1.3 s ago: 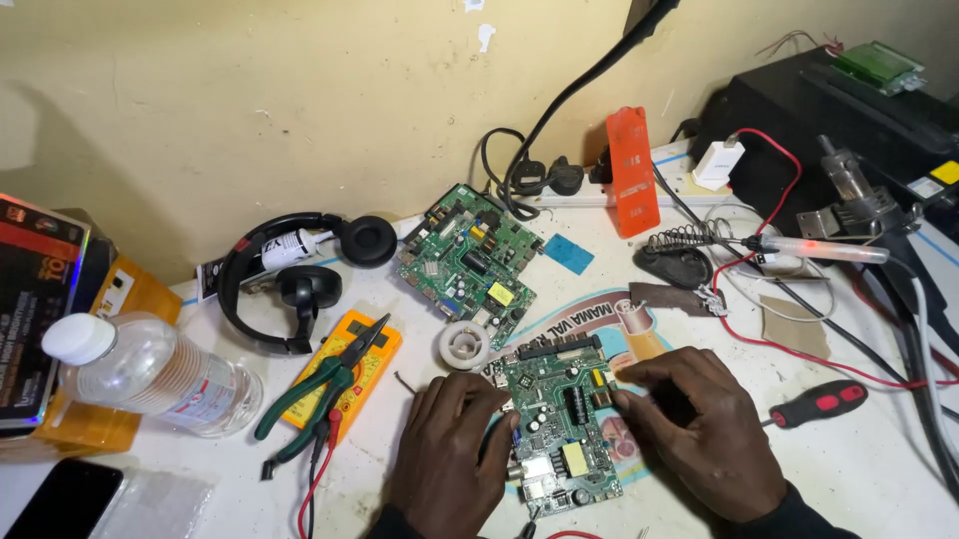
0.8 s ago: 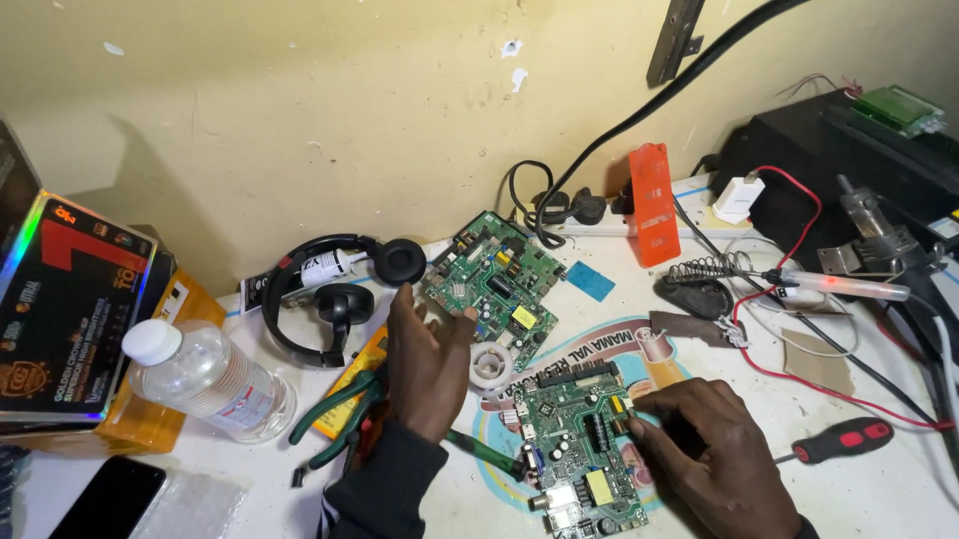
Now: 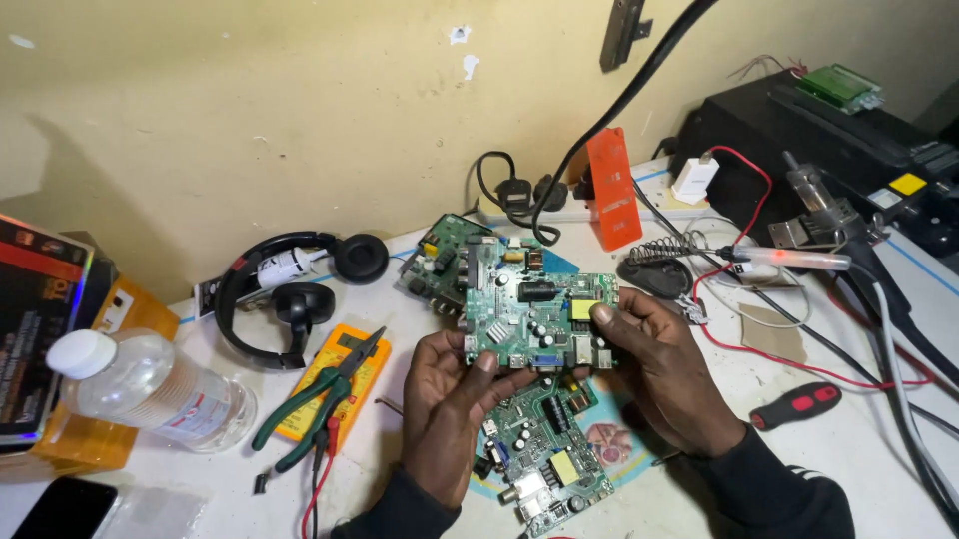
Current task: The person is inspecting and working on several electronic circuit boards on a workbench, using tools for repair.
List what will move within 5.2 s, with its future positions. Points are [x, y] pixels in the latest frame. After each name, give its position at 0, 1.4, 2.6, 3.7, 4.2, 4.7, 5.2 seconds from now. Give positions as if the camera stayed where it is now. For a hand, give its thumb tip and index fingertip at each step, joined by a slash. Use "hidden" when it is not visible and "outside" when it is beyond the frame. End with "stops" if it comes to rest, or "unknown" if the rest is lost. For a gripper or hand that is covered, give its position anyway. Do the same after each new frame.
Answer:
green circuit board with silver heatsink: [539, 311] [572, 331] [567, 339] [566, 335] [566, 335] [565, 340] [561, 349]
left hand: [486, 355]/[468, 348] [542, 401]/[519, 357] [538, 400]/[506, 350] [525, 399]/[502, 349] [526, 400]/[504, 350] [513, 385]/[507, 366] [526, 394]/[502, 363]
right hand: [595, 309]/[592, 315] [636, 321]/[625, 301] [621, 323]/[621, 321] [613, 327]/[612, 327] [610, 326]/[608, 324] [617, 327]/[614, 308] [622, 333]/[616, 305]

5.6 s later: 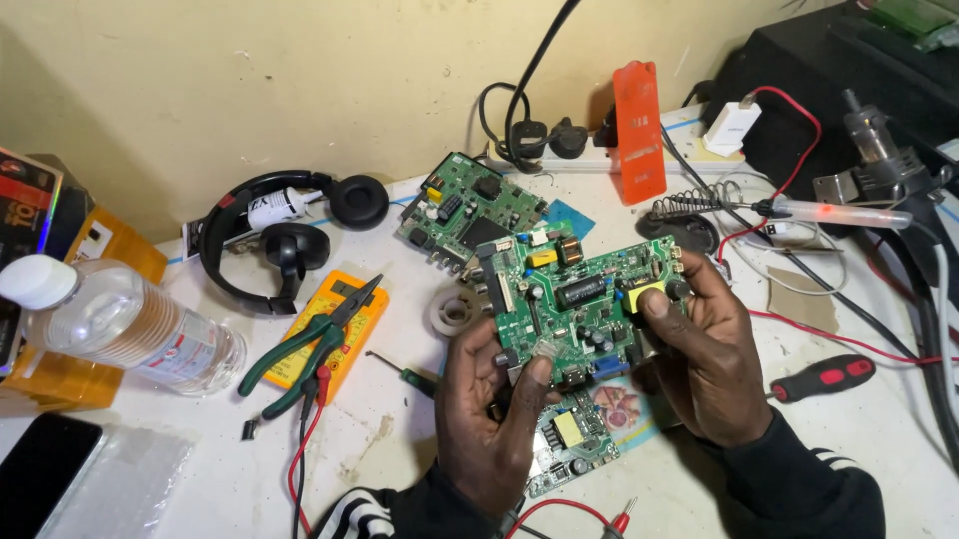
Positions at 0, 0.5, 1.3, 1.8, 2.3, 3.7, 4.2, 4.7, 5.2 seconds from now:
green circuit board with silver heatsink: [580, 307] [562, 320] [545, 329] [550, 323] [553, 322] [578, 318] stops
left hand: [539, 368]/[502, 321] [543, 361]/[489, 321] [532, 364]/[488, 330] [532, 364]/[462, 334] [533, 363]/[478, 332] [547, 376]/[486, 335] [552, 388]/[492, 335] stops
right hand: [648, 299]/[648, 249] [641, 290]/[625, 257] [958, 209]/[938, 188] outside [640, 301]/[628, 280] [669, 301]/[645, 269] [684, 293]/[650, 270] [719, 282]/[662, 266] [715, 283]/[659, 268]

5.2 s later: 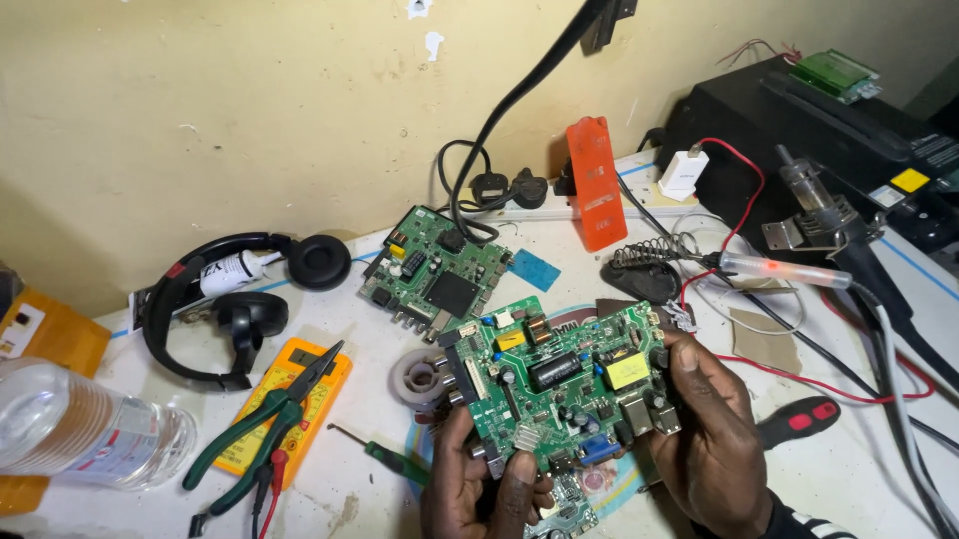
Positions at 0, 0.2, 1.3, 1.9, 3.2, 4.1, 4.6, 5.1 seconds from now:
green circuit board with silver heatsink: [557, 385] [561, 384] [561, 380] [560, 379] [562, 379] [581, 378] [601, 352] [568, 372]
left hand: [523, 455]/[463, 407] [526, 456]/[468, 407] [532, 456]/[473, 405] [526, 447]/[467, 399] [525, 445]/[467, 395] [507, 445]/[494, 389] [452, 405]/[463, 381] [526, 433]/[525, 383]
right hand: [683, 347]/[628, 329] [682, 345]/[626, 333] [670, 342]/[622, 322] [682, 337]/[625, 322] [697, 340]/[635, 336] [688, 335]/[646, 335] [708, 323]/[658, 319] [671, 344]/[625, 332]

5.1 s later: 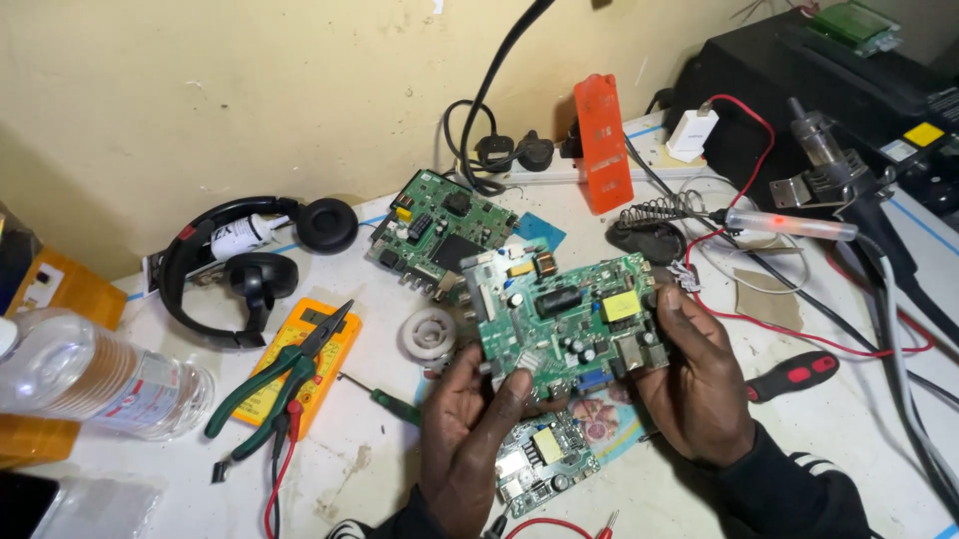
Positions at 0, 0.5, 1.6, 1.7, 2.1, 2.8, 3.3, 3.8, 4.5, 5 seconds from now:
green circuit board with silver heatsink: [563, 319] [549, 324] [548, 327] [549, 327] [550, 331] [547, 329] [569, 322] [599, 296] [565, 291] [545, 290]
green circuit board with black connector strip: [542, 454] [542, 454] [542, 454] [542, 454] [542, 454] [542, 454] [542, 454] [542, 454] [510, 420] [511, 423]
left hand: [522, 374]/[522, 330] [509, 376]/[496, 336] [509, 383]/[480, 340] [510, 384]/[481, 338] [512, 385]/[495, 335] [514, 390]/[495, 338] [480, 384]/[482, 333] [493, 427]/[482, 362] [505, 447]/[472, 342] [516, 426]/[464, 363]
right hand: [665, 291]/[621, 282] [660, 295]/[611, 311] [659, 301]/[619, 299] [661, 299]/[613, 290] [656, 304]/[608, 292] [652, 301]/[611, 298] [675, 287]/[650, 313] [687, 277]/[654, 284] [643, 293]/[658, 319] [597, 312]/[633, 355]

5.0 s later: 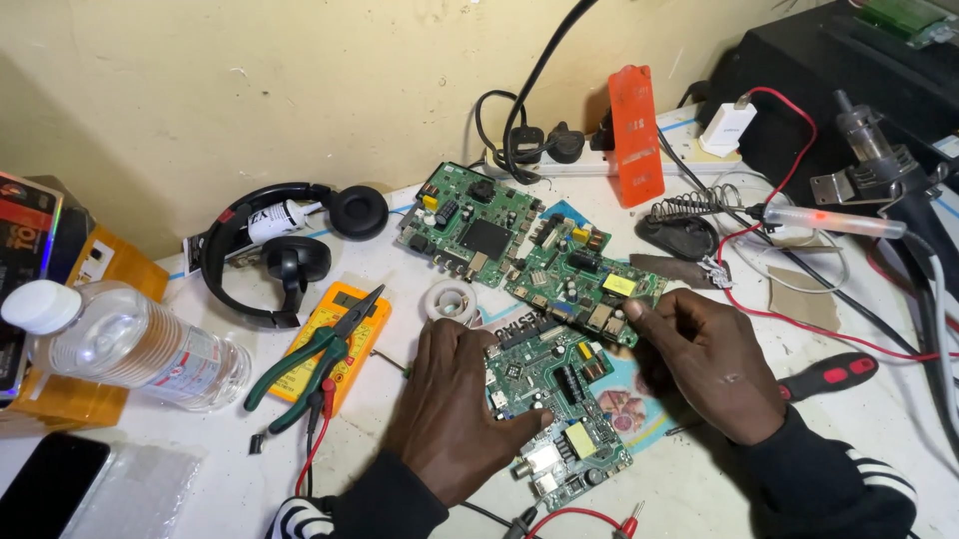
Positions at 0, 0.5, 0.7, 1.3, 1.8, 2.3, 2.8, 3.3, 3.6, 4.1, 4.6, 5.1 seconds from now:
green circuit board with black connector strip: [551, 407] [547, 417] [568, 407] [639, 399] [635, 404] [643, 404] [649, 398] [651, 401] [644, 410] [625, 407] [563, 376] [564, 380]
left hand: [546, 415]/[495, 351] [553, 427]/[503, 339] [570, 430]/[518, 326] [594, 448]/[558, 311] [565, 441]/[561, 313] [606, 441]/[566, 313] [594, 419]/[572, 316] [579, 417]/[579, 329] [566, 416]/[570, 332] [550, 385]/[538, 304] [536, 386]/[495, 336] [532, 392]/[496, 341]
right hand: [630, 305]/[666, 349] [647, 301]/[655, 328] [656, 297]/[667, 357] [743, 335]/[706, 353] [737, 338]/[676, 321] [744, 324]/[637, 297] [752, 313]/[645, 277] [748, 320]/[655, 304] [753, 325]/[660, 306] [720, 334]/[726, 378] [623, 308]/[611, 325] [619, 321]/[610, 324]

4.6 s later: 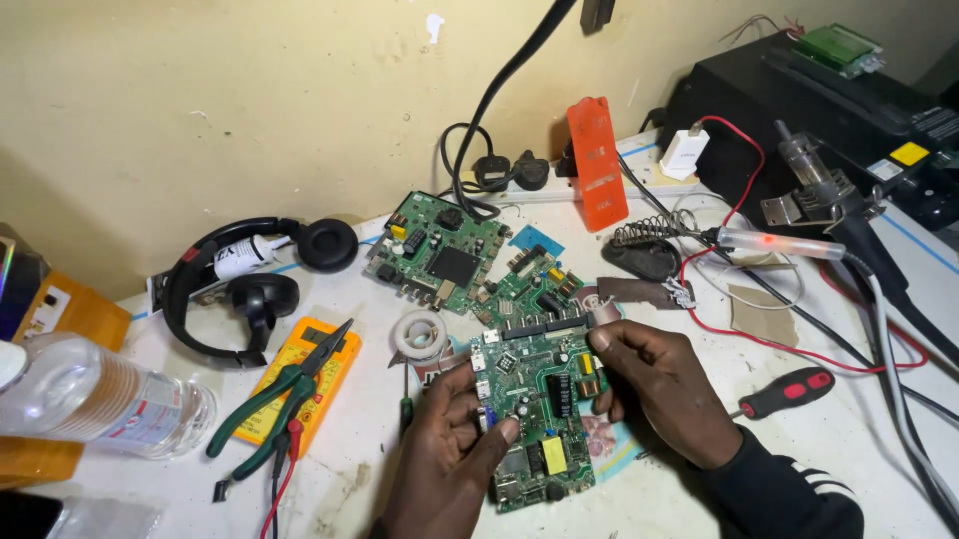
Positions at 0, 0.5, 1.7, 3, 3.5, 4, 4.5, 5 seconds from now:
green circuit board with black connector strip: [539, 407] [540, 411] [540, 451] [610, 505] [531, 418] [523, 410] stops
clear plastic bottle with white cap: [102, 398] [102, 398] [102, 398] [192, 389] [424, 513] [461, 496] [483, 501] [289, 449]
small crumpled white tissue: [679, 292] [679, 292] [664, 300] [615, 449] [542, 380] [559, 378] [537, 417] [534, 432]
left hand: [511, 421]/[470, 368] [507, 426]/[471, 374] [86, 362]/outside [265, 424]/[134, 333] outside/[414, 433] outside/[416, 420] outside/[442, 424] [361, 468]/[275, 381]
right hand: [593, 339]/[583, 355] [589, 352]/[581, 355] [671, 312]/[671, 312] [622, 507]/[614, 442] [556, 393]/[527, 363] [576, 398]/[556, 357] [547, 419]/[544, 420] [548, 432]/[527, 419]

